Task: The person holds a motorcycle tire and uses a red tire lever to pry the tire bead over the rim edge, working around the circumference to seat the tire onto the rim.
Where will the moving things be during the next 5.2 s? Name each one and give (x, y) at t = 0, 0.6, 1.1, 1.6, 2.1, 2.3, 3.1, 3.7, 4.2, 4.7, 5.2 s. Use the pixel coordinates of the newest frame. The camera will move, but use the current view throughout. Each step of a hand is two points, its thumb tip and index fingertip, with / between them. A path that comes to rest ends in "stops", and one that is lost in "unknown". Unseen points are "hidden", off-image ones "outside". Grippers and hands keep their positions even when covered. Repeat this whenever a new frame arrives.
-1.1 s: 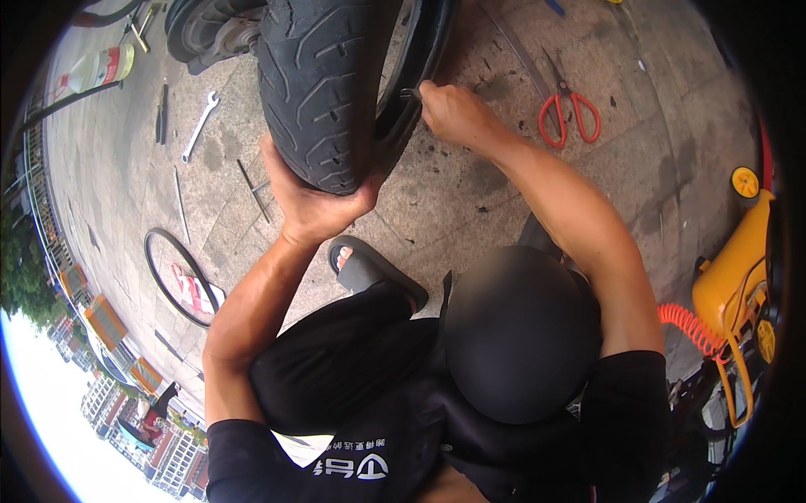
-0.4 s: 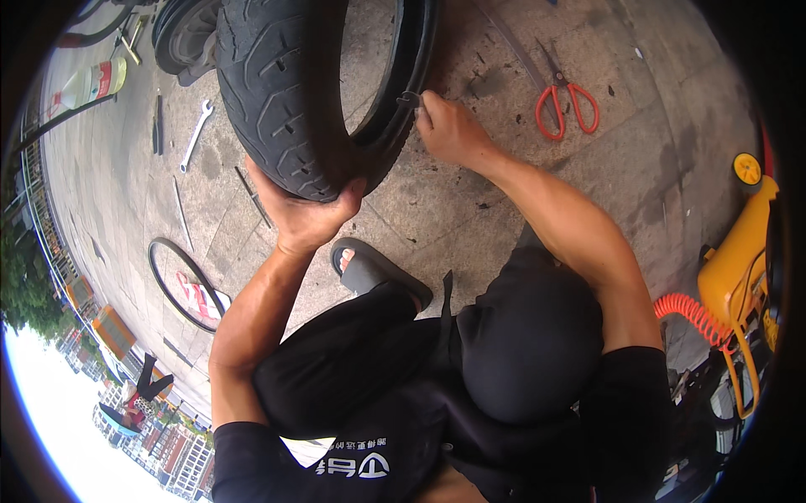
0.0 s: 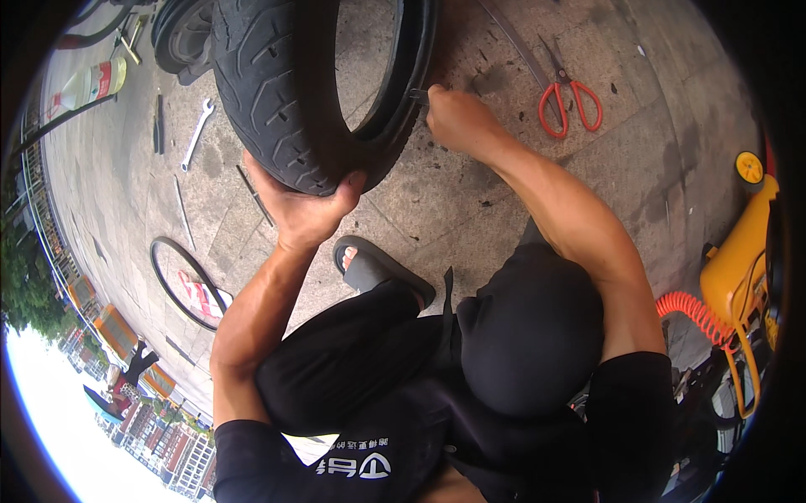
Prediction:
black motorcycle tire: (324, 69) (314, 64) (317, 60) (326, 77) (325, 89) (327, 85) (329, 79) (323, 68) (317, 62) (327, 38) (310, 53)
red-handled tire lever: (443, 108) (475, 99) (458, 108) (426, 127) (405, 159) (410, 151) (407, 152) (404, 142) (415, 122) (543, 120) (620, 154)
left hand: (356, 177)/(266, 124) (345, 161)/(259, 119) (338, 164)/(257, 115) (349, 207)/(289, 149) (356, 208)/(323, 164) (357, 205)/(319, 158) (357, 204)/(315, 155) (351, 196)/(281, 144) (341, 183)/(269, 134) (329, 150)/(244, 98) (266, 186)/(176, 108)
right hand: (437, 109)/(441, 106) (447, 87)/(444, 82) (440, 98)/(435, 92) (410, 132)/(418, 130) (390, 161)/(400, 161) (390, 160)/(400, 159) (390, 159)/(399, 158) (383, 155)/(378, 142) (399, 129)/(409, 123) (529, 119)/(538, 106) (608, 151)/(626, 139)

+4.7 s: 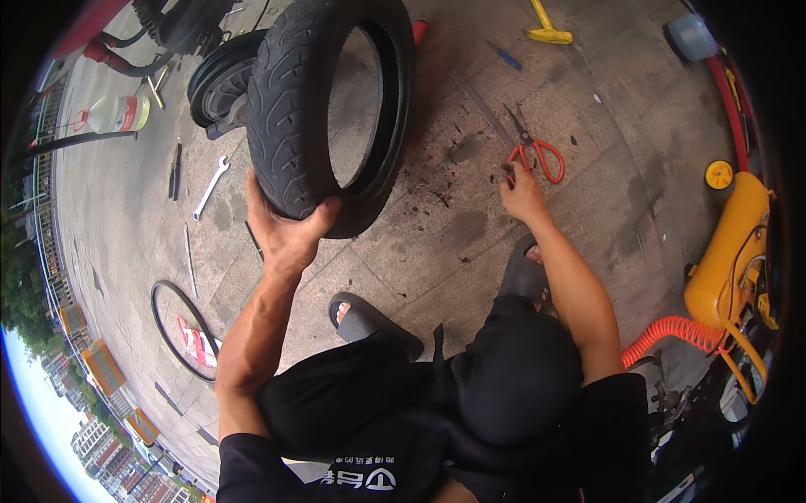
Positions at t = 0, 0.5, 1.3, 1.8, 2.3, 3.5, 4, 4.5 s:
black motorcycle tire: (331, 116) (326, 97) (358, 207) hidden hidden (295, 231) stops
red-handled tire lever: (511, 180) (587, 201) (595, 212) (601, 221) (601, 221) (601, 221) hidden hidden
left hand: (331, 205)/(266, 158) (285, 223)/(219, 154) (291, 230)/(300, 225) (263, 252)/(255, 242) (207, 421)/(201, 387) (79, 416)/(91, 411) (73, 332)/(90, 339) (83, 296)/(93, 303)
right hand: (500, 181)/(509, 168) (577, 200)/(593, 186) (554, 149)/(569, 129) outside unknown

